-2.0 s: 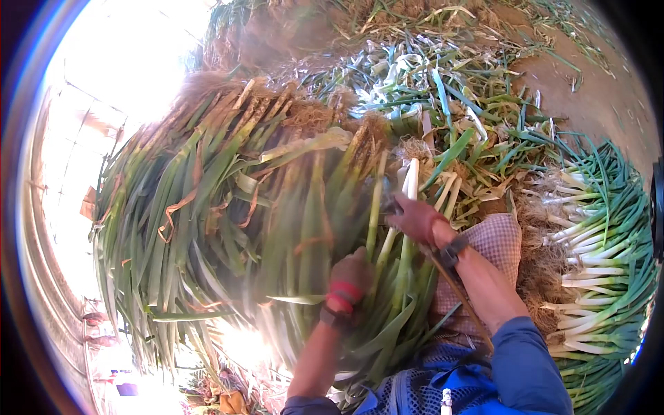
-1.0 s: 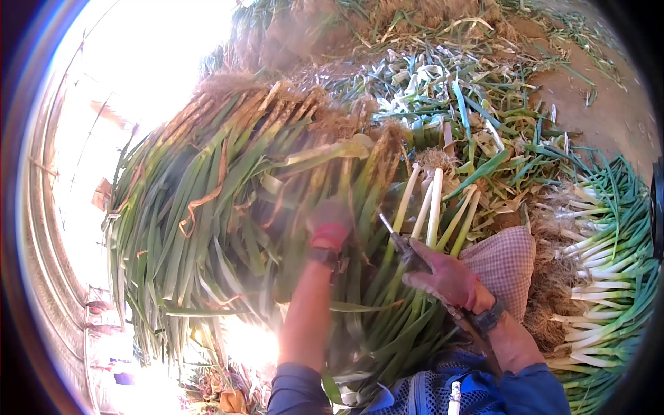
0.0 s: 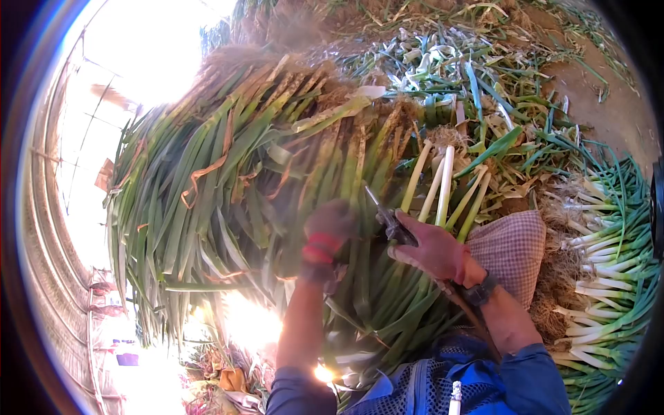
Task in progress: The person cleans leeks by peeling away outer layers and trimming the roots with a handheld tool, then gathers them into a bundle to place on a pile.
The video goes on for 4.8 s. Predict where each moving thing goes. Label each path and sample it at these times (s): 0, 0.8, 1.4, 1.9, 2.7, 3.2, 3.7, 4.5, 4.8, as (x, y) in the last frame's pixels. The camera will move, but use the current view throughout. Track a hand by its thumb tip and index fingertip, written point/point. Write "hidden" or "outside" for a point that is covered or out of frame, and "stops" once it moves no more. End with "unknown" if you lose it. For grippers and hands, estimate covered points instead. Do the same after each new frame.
air gun with metal nozzle: (394, 227) (389, 245) (386, 247) (383, 199) (415, 242) (461, 222) (413, 230) (381, 188) (371, 168)
thin leek: (356, 192) (352, 200) (345, 212) (336, 208) (373, 218) (435, 236) (427, 208) stops
thick leek: hidden hidden hidden hidden (356, 186) (356, 186) (356, 186) (353, 204) (353, 201)
left hand: (355, 209)/(345, 202) (362, 210)/(344, 203) (366, 213)/(341, 204) (367, 214)/(342, 205) (367, 228)/(354, 221) (405, 201)/(392, 195) (367, 195)/(348, 184) (370, 228)/(350, 220) (372, 228)/(351, 223)
right hand: (392, 249)/(398, 211) (392, 273)/(398, 232) (389, 272)/(395, 234) (382, 216)/(391, 192) (417, 267)/(417, 224) (458, 243)/(469, 206) (414, 259)/(418, 217) (382, 205)/(386, 180) (371, 181)/(373, 158)

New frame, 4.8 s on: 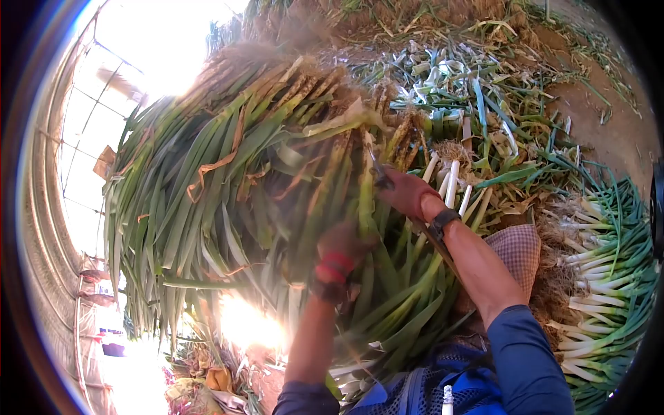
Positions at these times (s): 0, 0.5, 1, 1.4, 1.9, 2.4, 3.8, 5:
air gun with metal nozzle: (381, 176) (407, 225) (473, 254) (450, 252) (425, 256) (373, 250) (355, 169) (383, 192)
thick leek: (366, 207) (375, 216) (438, 219) (461, 237) (426, 211) stops
leek with long green leaves: hidden (328, 204) (328, 204) (328, 204) (328, 204) (329, 211) (329, 194) (354, 209)
left hand: (379, 235)/(357, 229) (377, 240)/(358, 231) (418, 235)/(403, 216) (435, 261)/(424, 246) (328, 214)/(315, 202) (333, 229)/(321, 223) (334, 226)/(321, 218) (352, 233)/(335, 222)
right hand: (380, 189)/(383, 167) (411, 245)/(410, 218) (472, 284)/(479, 240) (453, 277)/(460, 237) (428, 286)/(432, 245) (374, 280)/(380, 241) (355, 182)/(361, 166) (379, 205)/(388, 177)

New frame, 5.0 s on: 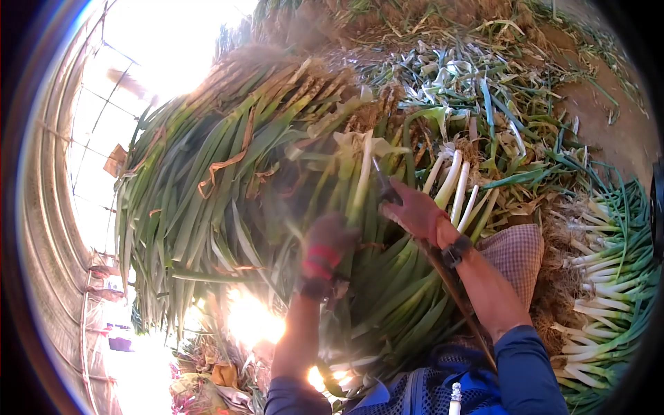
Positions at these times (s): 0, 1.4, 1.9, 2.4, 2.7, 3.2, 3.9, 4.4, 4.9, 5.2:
air gun with metal nozzle: (387, 190) (417, 251) (398, 256) (363, 202) (355, 184) (378, 238) (391, 237) (363, 232) (358, 174) (368, 192)
leek with long green leaves: (357, 205) (450, 220) stops
slim leek: hidden (336, 202) (341, 207) (342, 210) (344, 212) (372, 218) (437, 218) stops
leek with brown-stained stalk: hidden hidden (342, 177) (342, 177) (342, 177) (342, 177) (332, 194) (331, 211) (333, 203) (337, 203)
left hand: (357, 230)/(340, 219) (319, 207)/(311, 203) (357, 226)/(338, 229) (358, 236)/(341, 235) (362, 237)/(342, 245) (389, 271)/(368, 275) (338, 212)/(329, 207) (341, 227)/(331, 218) (338, 234)/(326, 230) (334, 237)/(328, 228)
right hand: (383, 203)/(392, 176) (416, 275)/(421, 236) (402, 281)/(403, 241) (366, 216)/(365, 192) (355, 198)/(360, 172) (384, 254)/(379, 221) (390, 259)/(392, 221) (361, 247)/(366, 220) (356, 185)/(362, 165) (367, 204)/(373, 187)

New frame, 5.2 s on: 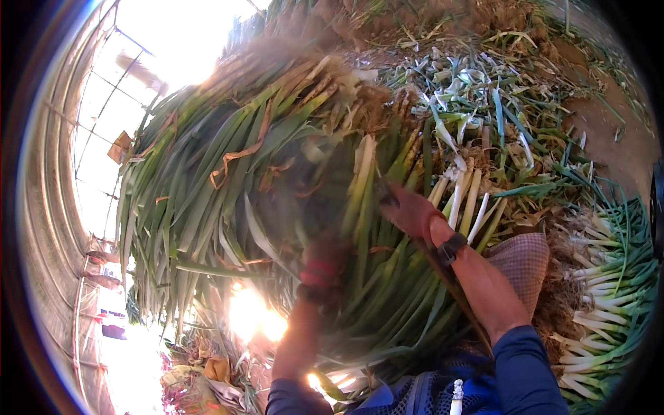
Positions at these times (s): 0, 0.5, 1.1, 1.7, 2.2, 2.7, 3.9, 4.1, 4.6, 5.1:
air gun with metal nozzle: (385, 193) (423, 236) (467, 246) (448, 252) (422, 247) (394, 205) (447, 227) (468, 220) (439, 250) (431, 241)
leek with brown-stained stalk: (355, 202) (373, 206) (422, 229) (427, 238) (426, 219) (426, 219) hidden hidden hidden hidden
long green leek: hidden hidden hidden (371, 204) (367, 191) (367, 212) (424, 240) (429, 248) (417, 223) (417, 223)
left hand: (347, 236)/(340, 227) (359, 235)/(354, 230) (401, 232)/(395, 230) (412, 262)/(400, 251) (374, 203)/(359, 199) (369, 241)/(357, 235) (402, 279)/(395, 271) (407, 276)/(399, 267) (332, 202)/(332, 196) (367, 189)/(360, 182)
right hand: (383, 205)/(390, 189) (423, 256)/(428, 219) (465, 265)/(472, 230) (450, 273)/(454, 242) (425, 268)/(428, 230) (394, 219)/(396, 200) (446, 252)/(451, 215) (463, 238)/(472, 205) (440, 268)/(445, 234) (431, 263)/(435, 228)

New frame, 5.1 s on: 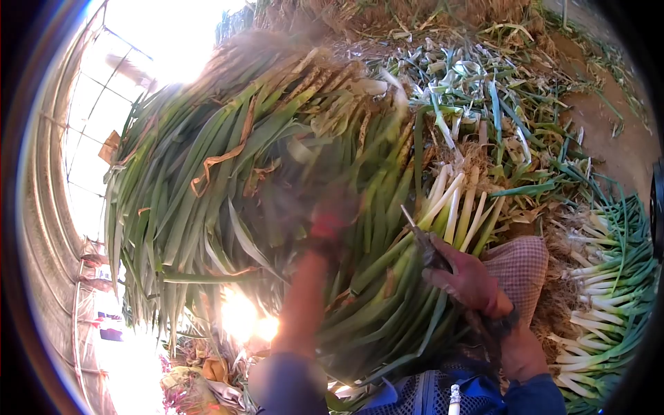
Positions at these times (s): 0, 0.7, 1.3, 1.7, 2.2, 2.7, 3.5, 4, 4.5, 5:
air gun with metal nozzle: (427, 250) (388, 245) (371, 185) (398, 232) (456, 228) (456, 237) (416, 252) (409, 218) (410, 172) (420, 189)
thin leek: (356, 171) (354, 210) (357, 216) (361, 220) (426, 246) (402, 249) stops
leek with yellow-green stalk: hidden hidden hidden hidden (397, 208) (389, 179) (371, 214) (372, 219) (372, 215) (383, 223)
left hand: (359, 191)/(351, 183) (358, 229)/(350, 221) (359, 241)/(350, 229) (366, 255)/(360, 245) (413, 283)/(402, 270) (388, 194)/(370, 188) (368, 240)/(356, 224) (368, 247)/(357, 237) (371, 256)/(361, 240) (375, 264)/(368, 245)
right hand: (428, 275)/(433, 235) (389, 261)/(389, 228) (371, 200)/(376, 184) (401, 254)/(400, 222) (453, 257)/(458, 218) (455, 255)/(461, 221) (419, 271)/(416, 235) (408, 232)/(411, 206) (407, 183)/(414, 171) (415, 200)/(424, 184)

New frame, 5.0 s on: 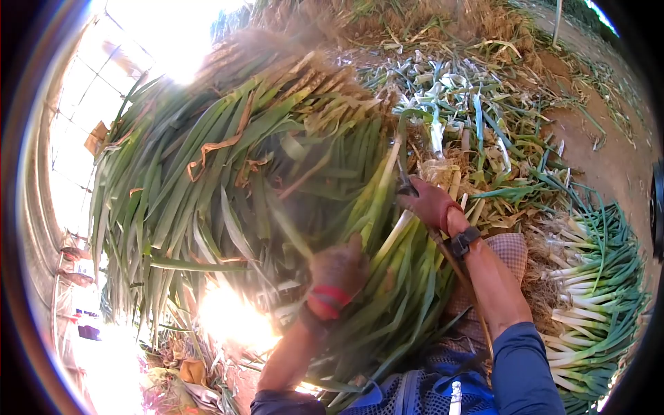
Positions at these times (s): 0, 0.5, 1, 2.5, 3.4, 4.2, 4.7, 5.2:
air gun with metal nozzle: (406, 186) (444, 224) (441, 239) (405, 218) (404, 165) (415, 215) (434, 219) (399, 191)
leek with yellow-green stalk: (373, 213) (387, 241) (387, 223) stops
thick leek: hidden (369, 198) (369, 198) (376, 190) (374, 182) (369, 184) (339, 181) (354, 214)
left hand: (364, 253)/(357, 235) (373, 309)/(360, 279) (380, 224)/(370, 225) (376, 206)/(361, 199) (368, 202)/(364, 204) (364, 205)/(353, 186) (335, 190)/(327, 168) (351, 235)/(339, 204)
right hand: (402, 196)/(410, 182) (441, 239)/(449, 208) (441, 261)/(448, 227) (405, 229)/(408, 209) (400, 171)/(407, 163) (415, 232)/(416, 205) (431, 235)/(435, 207) (396, 202)/(400, 187)

